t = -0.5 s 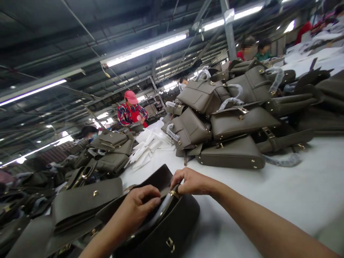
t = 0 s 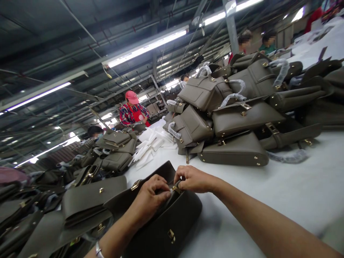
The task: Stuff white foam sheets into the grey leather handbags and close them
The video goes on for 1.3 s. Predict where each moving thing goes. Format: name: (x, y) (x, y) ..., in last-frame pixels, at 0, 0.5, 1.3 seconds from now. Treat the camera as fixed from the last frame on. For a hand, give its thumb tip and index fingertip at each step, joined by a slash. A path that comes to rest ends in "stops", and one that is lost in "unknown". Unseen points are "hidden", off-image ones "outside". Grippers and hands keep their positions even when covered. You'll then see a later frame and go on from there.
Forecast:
grey leather handbag: (160, 214) (160, 214) (159, 221)
left hand: (171, 192)/(170, 194) (172, 192)/(173, 191) (178, 186)/(177, 185)

